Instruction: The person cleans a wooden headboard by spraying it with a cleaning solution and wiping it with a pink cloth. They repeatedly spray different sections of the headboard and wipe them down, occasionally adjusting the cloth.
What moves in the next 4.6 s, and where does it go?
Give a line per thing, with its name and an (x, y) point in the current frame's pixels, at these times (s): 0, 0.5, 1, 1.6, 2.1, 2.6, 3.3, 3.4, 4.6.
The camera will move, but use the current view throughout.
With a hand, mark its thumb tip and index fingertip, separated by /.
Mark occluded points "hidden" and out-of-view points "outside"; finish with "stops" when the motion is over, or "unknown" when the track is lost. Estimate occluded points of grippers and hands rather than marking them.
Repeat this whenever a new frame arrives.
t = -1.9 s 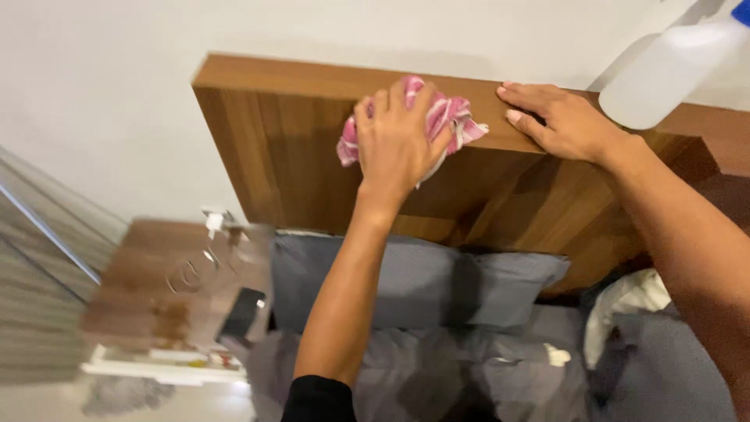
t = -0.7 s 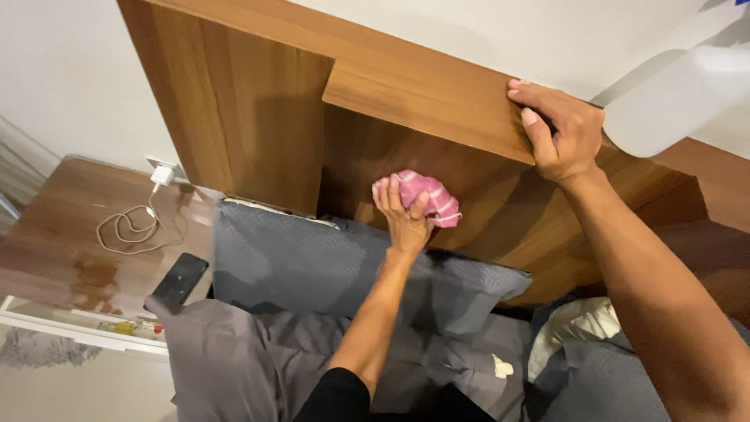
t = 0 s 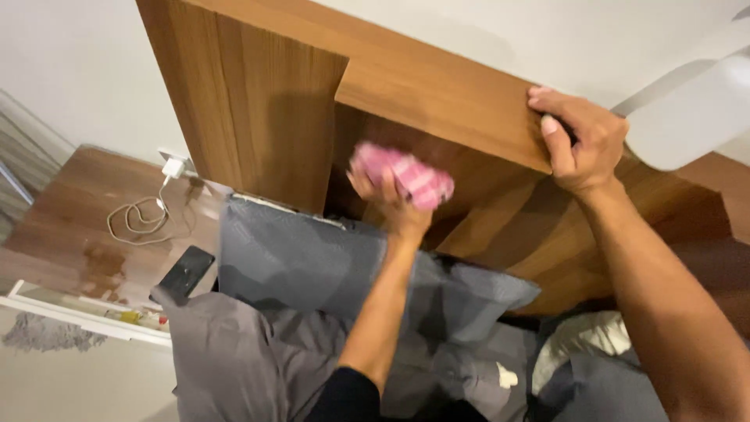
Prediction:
pink and white striped cloth: (404, 176) (387, 203) (451, 206) (441, 87) (456, 85) (466, 80) (500, 91) (506, 96) (455, 89)
left hand: (434, 179)/(395, 170) (410, 207)/(395, 197) (452, 219)/(453, 198) (496, 95)/(467, 46) (503, 70)/(485, 26) (507, 64)/(490, 37) (544, 93)/(535, 41) (548, 101)/(541, 51) (509, 61)/(477, 40)
right hand: (549, 117)/(537, 107) (563, 116)/(546, 104) (560, 100)/(547, 88) (559, 96)/(551, 82) (592, 97)/(589, 56) (615, 87)/(623, 34) (559, 84)/(563, 82) (564, 82)/(567, 82) (569, 97)/(563, 91)

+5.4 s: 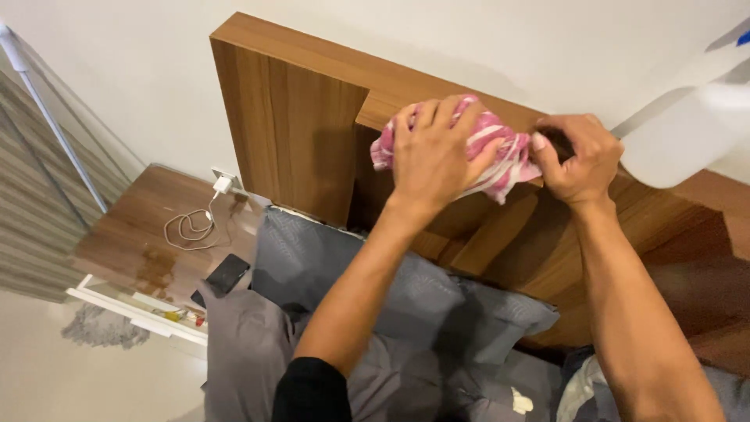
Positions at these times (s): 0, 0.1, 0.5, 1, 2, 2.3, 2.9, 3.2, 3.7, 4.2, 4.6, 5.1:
pink and white striped cloth: (455, 147) (432, 135) (421, 111) (435, 117) (469, 142) (501, 155) (498, 164) (393, 207) (250, 194) (252, 177) (283, 78) (369, 126)
white spray bottle with blue trigger: (691, 129) (691, 129) (691, 129) (691, 129) (691, 129) (718, 134) (614, 131) (578, 124) (538, 120) (523, 126) (565, 124) (602, 153)
left hand: (501, 142)/(475, 106) (472, 119)/(440, 93) (458, 92)/(430, 68) (474, 113)/(452, 75) (504, 140)/(483, 97) (544, 159)/(521, 110) (541, 158)/(511, 124) (390, 177)/(381, 165) (244, 166)/(248, 157) (237, 147)/(245, 140) (286, 47)/(265, 29) (408, 107)/(381, 93)
right hand: (534, 132)/(542, 128) (531, 141)/(536, 130) (513, 156)/(539, 107) (504, 182)/(559, 105) (718, 134)/outside outside (606, 99)/(587, 61) (548, 90)/(520, 59) (479, 78)/(464, 62) (463, 92)/(450, 84) (529, 84)/(511, 42) (590, 125)/(630, 91)

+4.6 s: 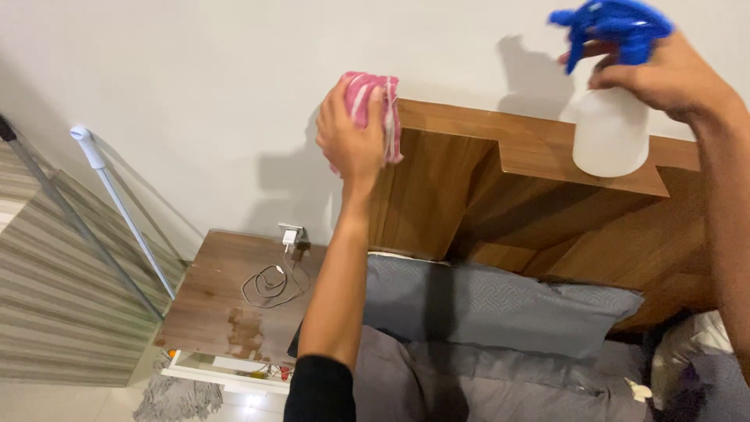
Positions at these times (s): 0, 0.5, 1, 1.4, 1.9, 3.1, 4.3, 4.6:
pink and white striped cloth: (368, 120) (435, 144) (436, 140) (453, 139) (447, 138) (422, 211) (387, 206) (414, 163)
white spray bottle with blue trigger: (614, 105) (647, 123) (662, 133) stops
left hand: (372, 92)/(346, 80) (472, 120)/(440, 113) (469, 116)/(440, 97) (497, 114)/(463, 86) (486, 128)/(459, 99) (448, 208)/(429, 190) (418, 204)/(381, 188) (440, 158)/(403, 143)
right hand: (599, 80)/(576, 48) (657, 103)/(685, 67) (551, 130)/(552, 117) (549, 135)/(542, 120) (510, 163)/(522, 117) (459, 195)/(479, 130) (480, 205)/(468, 134) (470, 205)/(465, 134)

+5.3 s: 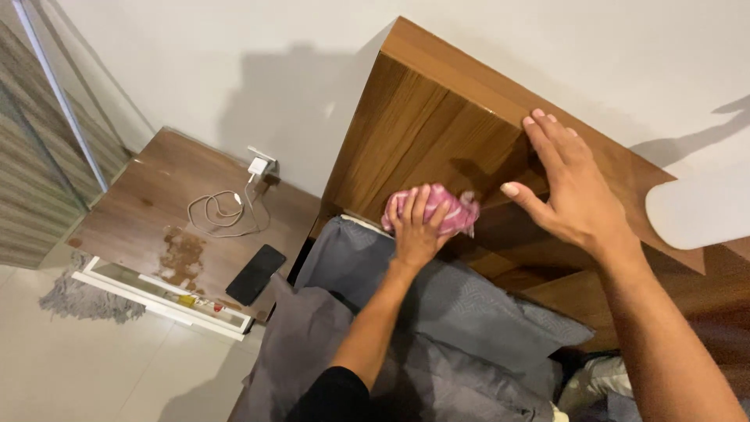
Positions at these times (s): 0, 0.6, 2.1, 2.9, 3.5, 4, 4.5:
pink and white striped cloth: (431, 211) (401, 146) (495, 107) (524, 128) (509, 119) (494, 120) (504, 124)
left hand: (452, 224)/(440, 199) (427, 152)/(396, 123) (560, 111)/(533, 78) (576, 137)/(563, 99) (554, 118)/(530, 77) (512, 98)/(492, 70) (536, 119)/(518, 75)
right hand: (505, 186)/(531, 116) (507, 184)/(535, 115) (522, 164)/(548, 151) (647, 163)/(613, 145) (629, 156)/(599, 151) (605, 143)/(614, 126) (558, 163)/(590, 134)

